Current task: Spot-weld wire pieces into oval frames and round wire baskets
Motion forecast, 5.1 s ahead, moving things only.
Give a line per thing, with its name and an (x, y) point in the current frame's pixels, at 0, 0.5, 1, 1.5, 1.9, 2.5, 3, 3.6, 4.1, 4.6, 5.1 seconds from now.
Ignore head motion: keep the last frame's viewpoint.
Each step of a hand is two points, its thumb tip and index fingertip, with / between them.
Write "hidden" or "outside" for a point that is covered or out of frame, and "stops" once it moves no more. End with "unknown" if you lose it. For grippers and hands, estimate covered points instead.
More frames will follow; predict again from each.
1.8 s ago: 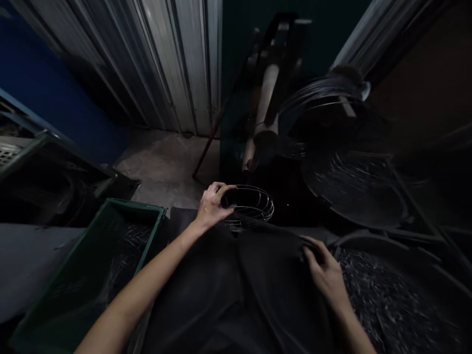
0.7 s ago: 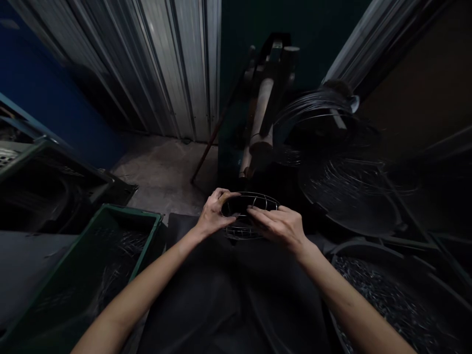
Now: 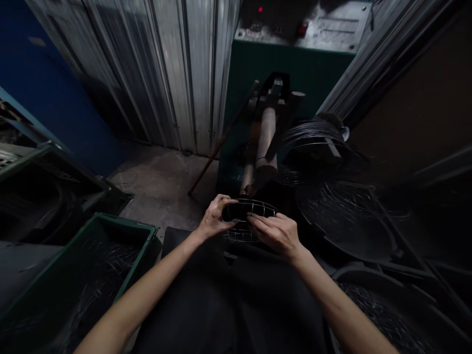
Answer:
round wire basket: (249, 218) (246, 213) (247, 209) (251, 225) (247, 230) (243, 224) (248, 229) (251, 232) (251, 218) (251, 211) (251, 210)
short wire piece: hidden hidden hidden hidden hidden (324, 311) (299, 296) (248, 226) (248, 215) (248, 207) (247, 205)
left hand: (237, 220)/(237, 202) (236, 215)/(235, 198) (234, 211)/(234, 193) (232, 223)/(228, 201) (230, 228)/(228, 208) (230, 226)/(231, 207) (233, 228)/(240, 209) (235, 231)/(242, 209) (237, 218)/(242, 199) (237, 210)/(242, 194) (236, 208)/(240, 192)
right hand: (253, 221)/(247, 218) (251, 217)/(247, 214) (249, 212)/(242, 209) (341, 335)/(341, 337) outside (347, 325)/(342, 319) (304, 300)/(304, 295) (258, 236)/(248, 230) (257, 222)/(246, 219) (255, 217)/(245, 213) (255, 213)/(245, 211)

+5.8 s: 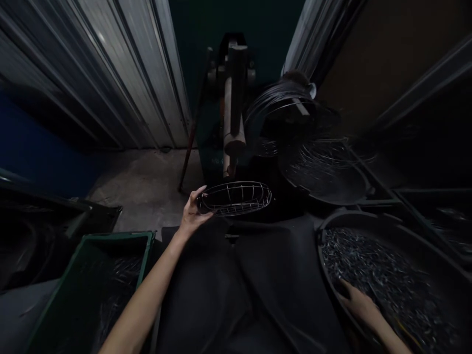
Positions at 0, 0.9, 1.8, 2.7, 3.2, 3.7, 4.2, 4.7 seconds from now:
round wire basket: (236, 199) (233, 235) (238, 198) (233, 188) (232, 187) (242, 203) (247, 201) (242, 203)
short wire piece: hidden (301, 255) (232, 195) (229, 187) hidden hidden hidden hidden
short wire piece: hidden hidden hidden hidden hidden hidden (330, 251) (248, 193)
left hand: (214, 211)/(203, 188) (211, 246)/(211, 223) (217, 210)/(221, 186) (214, 198)/(218, 177) (210, 198)/(210, 174) (221, 210)/(212, 189) (229, 208)/(225, 188) (227, 212)/(236, 190)
right hand: (335, 282)/(339, 287) (294, 260)/(293, 253) (244, 203)/(230, 199) (238, 192)/(227, 192) (240, 192)/(227, 191) (329, 283)/(328, 280) (335, 256)/(328, 253) (252, 199)/(247, 191)

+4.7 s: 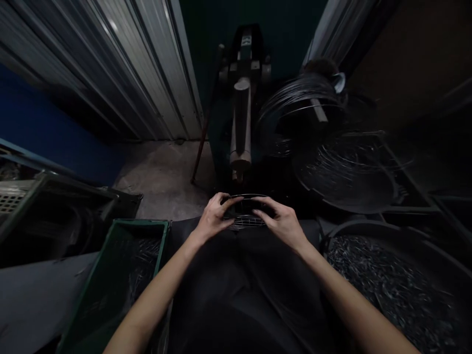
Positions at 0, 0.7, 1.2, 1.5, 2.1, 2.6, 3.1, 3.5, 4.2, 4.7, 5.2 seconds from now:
round wire basket: (247, 210) (243, 209) (243, 202) (242, 199) (239, 195) (246, 210) (248, 209) (256, 215) (244, 204) (243, 201) (241, 197)
short wire piece: (253, 204) (239, 202) (240, 198) (239, 194) hidden hidden hidden hidden hidden hidden hidden
left hand: (233, 217)/(242, 197) (226, 213)/(233, 193) (226, 209)/(231, 190) (225, 206)/(229, 187) (222, 203)/(217, 181) (223, 217)/(212, 193) (229, 216)/(230, 199) (235, 218)/(244, 201) (226, 210)/(229, 191) (226, 208)/(229, 188) (225, 204)/(228, 185)
right hand: (256, 210)/(252, 201) (253, 209)/(239, 203) (250, 208)/(236, 204) (248, 204)/(236, 201) (251, 204)/(239, 200) (332, 272)/(333, 270) (340, 266)/(338, 264) (257, 221)/(250, 211) (248, 209)/(239, 208) (248, 206)/(239, 204) (248, 202)/(238, 199)

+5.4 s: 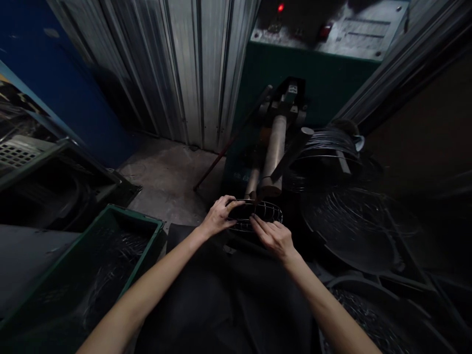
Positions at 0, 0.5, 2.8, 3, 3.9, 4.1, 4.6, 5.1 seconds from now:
round wire basket: (254, 216) (257, 217) (264, 240) (260, 238) (256, 237) (257, 238) (254, 233) (255, 222)
short wire piece: hidden hidden hidden (333, 328) (290, 279) (274, 253) (252, 229) (253, 218)
left hand: (235, 219)/(245, 202) (233, 219)/(229, 195) (242, 240)/(246, 220) (241, 240)/(245, 220) (237, 237)/(245, 219) (236, 239)/(247, 221) (232, 235)/(240, 214) (235, 224)/(241, 205)
right hand: (260, 224)/(249, 219) (285, 262)/(288, 252) (353, 343)/(352, 344) (334, 331)/(329, 330) (296, 293)/(289, 283) (278, 257)/(273, 252) (264, 240)/(248, 234) (263, 229)/(249, 223)

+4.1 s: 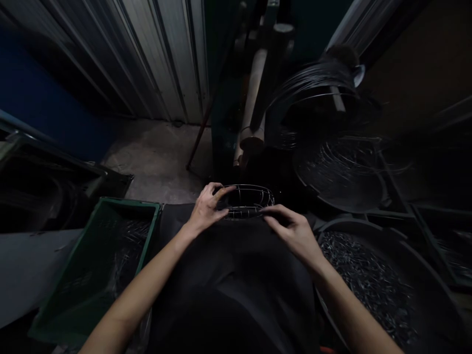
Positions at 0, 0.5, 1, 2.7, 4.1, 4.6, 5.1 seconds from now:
round wire basket: (246, 202) (241, 197) (241, 186) (242, 199) (244, 188) (245, 189) (245, 184)
short wire piece: (262, 211) (239, 193) (240, 183) hidden hidden hidden hidden
left hand: (225, 207)/(233, 187) (220, 203)/(224, 182) (223, 192)/(224, 172) (225, 203)/(224, 186) (229, 192)/(232, 176) (230, 193)/(232, 177) (230, 187)/(231, 170)
right hand: (265, 214)/(260, 211) (251, 202)/(235, 199) (250, 191)/(236, 189) (353, 274)/(348, 280) (244, 193)/(237, 192) (248, 193)/(239, 192) (248, 186)/(239, 184)

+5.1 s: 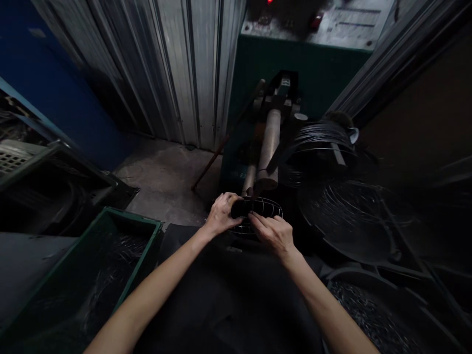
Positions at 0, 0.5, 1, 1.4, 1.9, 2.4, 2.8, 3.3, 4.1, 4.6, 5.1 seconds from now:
round wire basket: (255, 216) (252, 213) (252, 218) (253, 229) (256, 235) (256, 231) (254, 221) (253, 214) (219, 258) (191, 268) (192, 258)
left hand: (240, 216)/(243, 201) (234, 217)/(238, 195) (231, 221)/(231, 197) (232, 229)/(238, 209) (237, 233)/(248, 217) (236, 230)/(245, 213) (237, 223)/(244, 207) (236, 214)/(243, 199) (186, 268)/(198, 271) (154, 279)/(155, 268) (184, 262)/(178, 248)
right hand: (258, 218)/(250, 215) (262, 227)/(252, 218) (328, 334)/(336, 345) (361, 349)/(360, 351) (284, 262)/(277, 256) (259, 235)/(247, 228) (257, 229)/(245, 223) (256, 219)/(245, 216) (268, 247)/(268, 245) (213, 241)/(215, 244) (214, 247)/(219, 244)

